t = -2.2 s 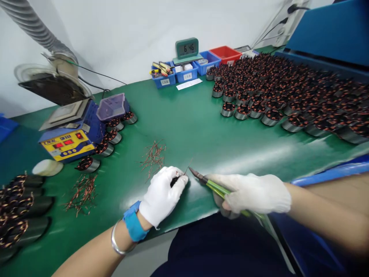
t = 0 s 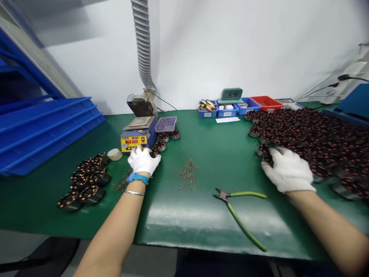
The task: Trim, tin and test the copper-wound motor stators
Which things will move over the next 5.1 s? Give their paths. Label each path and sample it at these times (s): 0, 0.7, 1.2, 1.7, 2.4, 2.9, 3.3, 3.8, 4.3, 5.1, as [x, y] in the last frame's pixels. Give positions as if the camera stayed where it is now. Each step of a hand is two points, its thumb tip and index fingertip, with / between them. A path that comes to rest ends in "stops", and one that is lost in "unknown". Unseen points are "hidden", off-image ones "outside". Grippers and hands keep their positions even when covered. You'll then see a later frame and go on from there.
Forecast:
green-handled cutting pliers: [234, 203] [260, 187] [266, 186] stops
copper-wound motor stator: [152, 152] [144, 144] [186, 167] [218, 208] [215, 203] [217, 208] [217, 211] [219, 212] [216, 210] [216, 203]
left hand: [159, 154]/[151, 152] [156, 145]/[146, 138] [193, 177]/[189, 172] [217, 231]/[208, 176] [216, 213]/[211, 177] [225, 219]/[219, 206] [222, 222]/[226, 188] [226, 225]/[222, 212] [226, 223]/[217, 207] [231, 219]/[214, 175]
right hand: [259, 159]/[266, 149] [250, 195]/[250, 180] [197, 189]/[197, 170] [249, 238]/[236, 210] [232, 242]/[221, 195] [229, 209]/[226, 205] [225, 205]/[223, 202] [230, 222]/[239, 238] [234, 202]/[241, 205] [228, 204]/[232, 207]

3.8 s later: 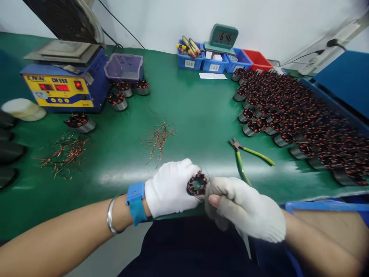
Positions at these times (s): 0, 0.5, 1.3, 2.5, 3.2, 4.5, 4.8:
copper-wound motor stator: [197, 185] [193, 182] [194, 174] [195, 181] [197, 185] stops
left hand: [202, 194]/[198, 181] [202, 193]/[194, 176] [209, 189]/[193, 143] [195, 192]/[200, 149] [203, 193]/[205, 177] [196, 191]/[202, 189] [195, 192]/[200, 190]
right hand: [210, 196]/[217, 210] [212, 171]/[218, 172] [206, 172]/[209, 174] [203, 202]/[201, 165] [217, 190]/[217, 191] [225, 196]/[215, 188] [200, 192]/[208, 194]

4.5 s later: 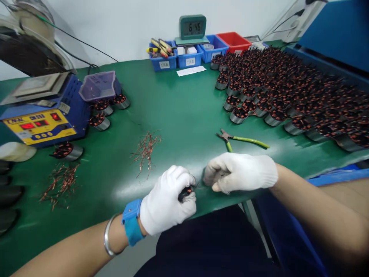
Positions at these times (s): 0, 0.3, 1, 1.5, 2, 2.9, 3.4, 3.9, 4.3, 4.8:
copper-wound motor stator: [186, 192] [186, 192] [186, 193] [186, 190] [183, 185] [185, 187] [184, 191] [182, 205] [180, 187] [175, 185]
left hand: [188, 195]/[194, 191] [187, 195]/[191, 192] [187, 195]/[192, 192] [186, 195]/[191, 182] [178, 178]/[186, 177] [184, 186]/[192, 188] [156, 172]/[177, 179] unknown
right hand: [215, 194]/[207, 187] [188, 196]/[199, 195] [205, 168]/[205, 163] [190, 192]/[198, 197] [195, 184]/[202, 191] [196, 188]/[207, 191] [197, 190]/[206, 191] [194, 196]/[201, 202] [194, 182]/[195, 183] [203, 169]/[206, 172]

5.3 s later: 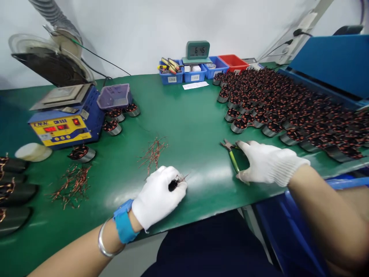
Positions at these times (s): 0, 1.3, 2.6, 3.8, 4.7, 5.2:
green-handled cutting pliers: [236, 153] hidden [204, 186] [199, 178] [193, 179] [217, 153]
copper-wound motor stator: [174, 185] [179, 182] [172, 179] [251, 141] [268, 135] [268, 135]
copper-wound motor stator: [82, 153] [82, 153] [82, 153] [82, 153] [74, 146] [117, 153]
left hand: [183, 183]/[182, 187] [185, 179]/[185, 180] [178, 176]/[176, 167] [167, 161]/[158, 146] [99, 142]/[77, 146] unknown

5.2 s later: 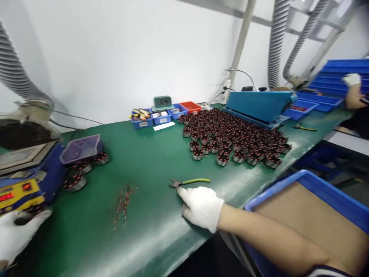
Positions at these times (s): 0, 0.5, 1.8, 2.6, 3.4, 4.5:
copper-wound motor stator: [71, 217] [130, 209] [146, 229] [150, 227] [153, 226] [154, 228]
right hand: [183, 207]/[178, 188] [188, 163]/[192, 148] [171, 231]/[166, 216] [167, 229]/[165, 222] [169, 219]/[174, 217] [161, 212]/[164, 212]

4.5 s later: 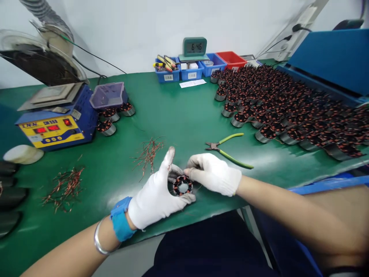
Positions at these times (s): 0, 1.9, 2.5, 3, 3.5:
copper-wound motor stator: [182, 185] [184, 186] [185, 189] [187, 188] [186, 192]
left hand: [190, 193]/[172, 148] [166, 170]/[160, 177] [191, 194]/[193, 186] [191, 191]/[192, 185] [188, 193]/[192, 190]
right hand: [188, 172]/[190, 173] [201, 193]/[196, 193] [208, 187]/[210, 188] [198, 178]/[197, 173] [203, 192]/[203, 193]

